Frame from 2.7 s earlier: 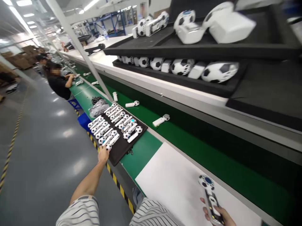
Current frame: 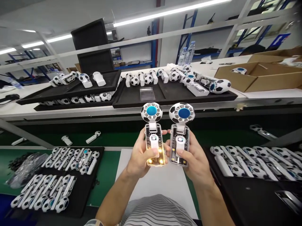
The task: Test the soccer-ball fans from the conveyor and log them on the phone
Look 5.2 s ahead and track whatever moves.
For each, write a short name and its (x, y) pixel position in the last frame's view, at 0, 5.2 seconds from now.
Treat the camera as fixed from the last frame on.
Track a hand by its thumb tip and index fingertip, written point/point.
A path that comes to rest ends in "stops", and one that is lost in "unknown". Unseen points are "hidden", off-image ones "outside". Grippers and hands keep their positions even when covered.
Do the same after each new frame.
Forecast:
soccer-ball handheld fan: (181, 134) (196, 135)

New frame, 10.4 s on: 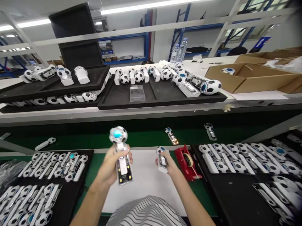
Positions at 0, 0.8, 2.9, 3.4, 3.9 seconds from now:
soccer-ball handheld fan: (121, 155) (128, 162) hidden hidden (138, 126)
soccer-ball handheld fan: (162, 159) (153, 132) hidden hidden (197, 148)
left hand: (128, 150)/(126, 149) (130, 156)/(129, 156) unknown
right hand: (159, 150)/(156, 151) (152, 135)/(152, 137) (152, 178)/(151, 154) (150, 170)/(146, 152) (151, 166)/(150, 148)

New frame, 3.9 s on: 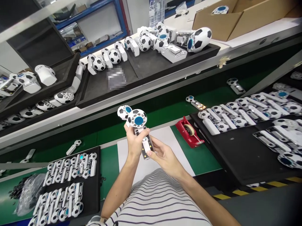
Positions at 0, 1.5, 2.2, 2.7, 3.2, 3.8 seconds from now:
soccer-ball handheld fan: (125, 114) (128, 119) (126, 122) (127, 141) (128, 144) (128, 147)
soccer-ball handheld fan: (143, 134) (142, 141) (138, 135) (115, 93) (111, 95) (111, 95)
left hand: (147, 128)/(141, 124) (147, 136)/(141, 130) (145, 133)/(138, 129) (125, 138)/(123, 136) (131, 141)/(130, 142) (134, 146)/(130, 144)
right hand: (147, 150)/(144, 132) (153, 139)/(154, 144) (147, 150)/(144, 148) (149, 119)/(150, 122) (155, 115)/(157, 117) (123, 81)/(122, 77)

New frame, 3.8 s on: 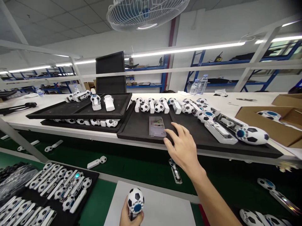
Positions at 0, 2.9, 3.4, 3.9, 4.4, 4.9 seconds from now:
soccer-ball handheld fan: (135, 204) (135, 218) (133, 213) (133, 215) outside outside
left hand: (145, 208)/(138, 199) (144, 219)/(136, 207) (143, 213)/(131, 206) (142, 217)/(132, 210) outside outside/(151, 225)
right hand: (167, 135)/(165, 129) (168, 132)/(161, 133) (163, 127)/(157, 124) (163, 127)/(156, 123) (159, 132)/(152, 129) (168, 130)/(160, 128)

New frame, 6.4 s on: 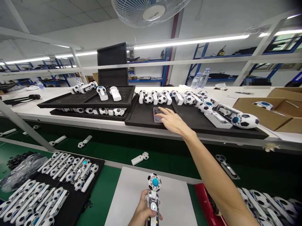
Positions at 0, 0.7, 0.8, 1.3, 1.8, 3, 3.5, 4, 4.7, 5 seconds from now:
soccer-ball handheld fan: (153, 199) (151, 198) (152, 198) (146, 180) (154, 159) (183, 150) stops
soccer-ball handheld fan: (140, 158) (140, 158) (140, 158) (140, 158) hidden (165, 157) (156, 161) (153, 166) (148, 174) (147, 175)
left hand: (153, 213)/(151, 192) (151, 193)/(150, 193) (151, 194)/(151, 193) (153, 173)/(147, 168) (161, 152)/(153, 148) (163, 171)/(160, 160) (158, 165)/(158, 166) unknown
right hand: (163, 118)/(155, 115) (174, 116)/(167, 115) (173, 116)/(166, 116) (174, 135)/(169, 129) (159, 173)/(151, 159) (176, 162)/(173, 161) (169, 121)/(165, 116) (168, 123)/(163, 117) (169, 122)/(167, 117) (165, 123)/(161, 117)

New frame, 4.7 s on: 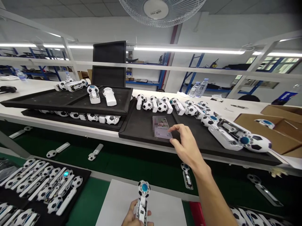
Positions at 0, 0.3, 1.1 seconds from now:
soccer-ball handheld fan: (143, 202) (142, 203) (137, 204)
left hand: (143, 216)/(141, 198) (143, 220)/(138, 199) outside/(130, 194)
right hand: (172, 138)/(170, 132) (168, 139)/(163, 131) (172, 136)/(169, 129)

